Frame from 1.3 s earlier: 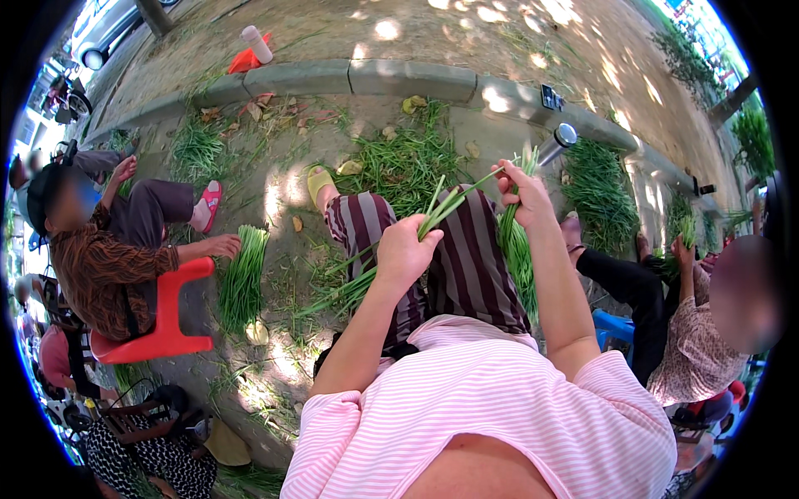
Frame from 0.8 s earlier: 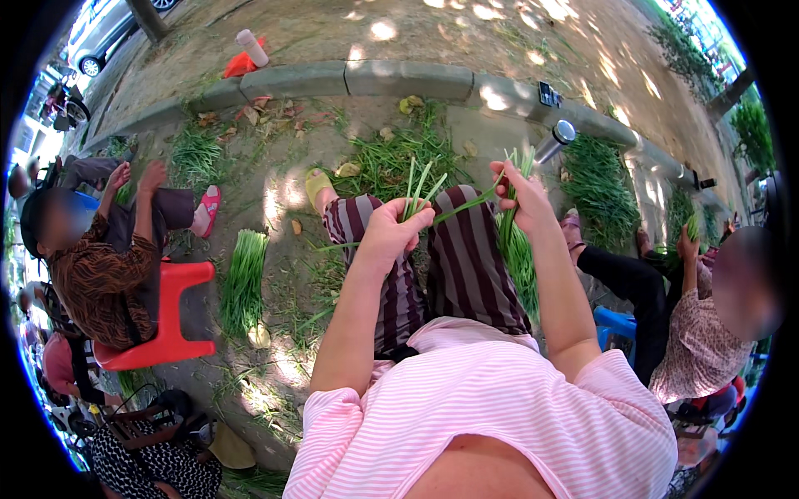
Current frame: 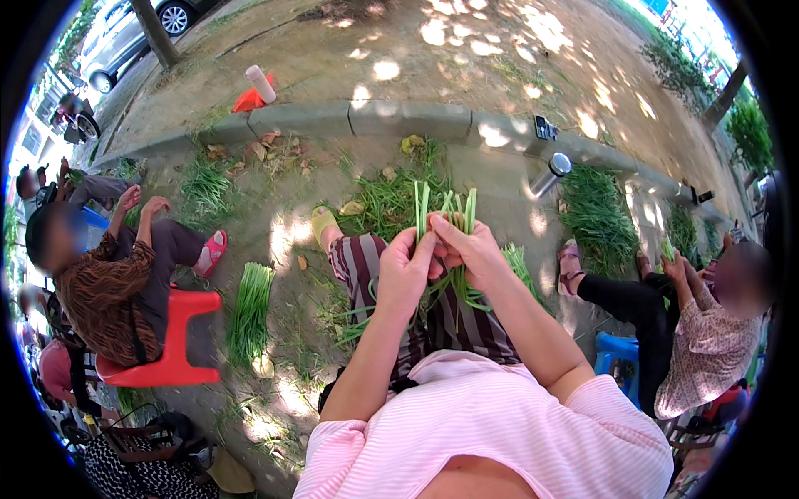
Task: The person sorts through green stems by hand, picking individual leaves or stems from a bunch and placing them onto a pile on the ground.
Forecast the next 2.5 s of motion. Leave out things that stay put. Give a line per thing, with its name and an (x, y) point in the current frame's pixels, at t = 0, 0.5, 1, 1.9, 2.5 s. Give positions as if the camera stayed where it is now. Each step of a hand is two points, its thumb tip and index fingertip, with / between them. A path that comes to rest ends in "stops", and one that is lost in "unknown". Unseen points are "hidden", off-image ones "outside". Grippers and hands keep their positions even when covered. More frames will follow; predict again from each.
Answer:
thick bunch of green chive stems: (461, 243) (515, 229) (533, 229) (550, 222) (456, 254)
thin bunch of green chive stems: (417, 241) (299, 248) (288, 249) (367, 255) (417, 272)
left hand: (431, 232)/(437, 237) (308, 232)/(315, 226) (297, 244)/(301, 236) (376, 250)/(385, 244) (424, 263)/(432, 261)
right hand: (441, 218)/(432, 224) (515, 186)/(505, 189) (543, 189)/(532, 190) (533, 209)/(531, 211) (429, 240)/(434, 245)

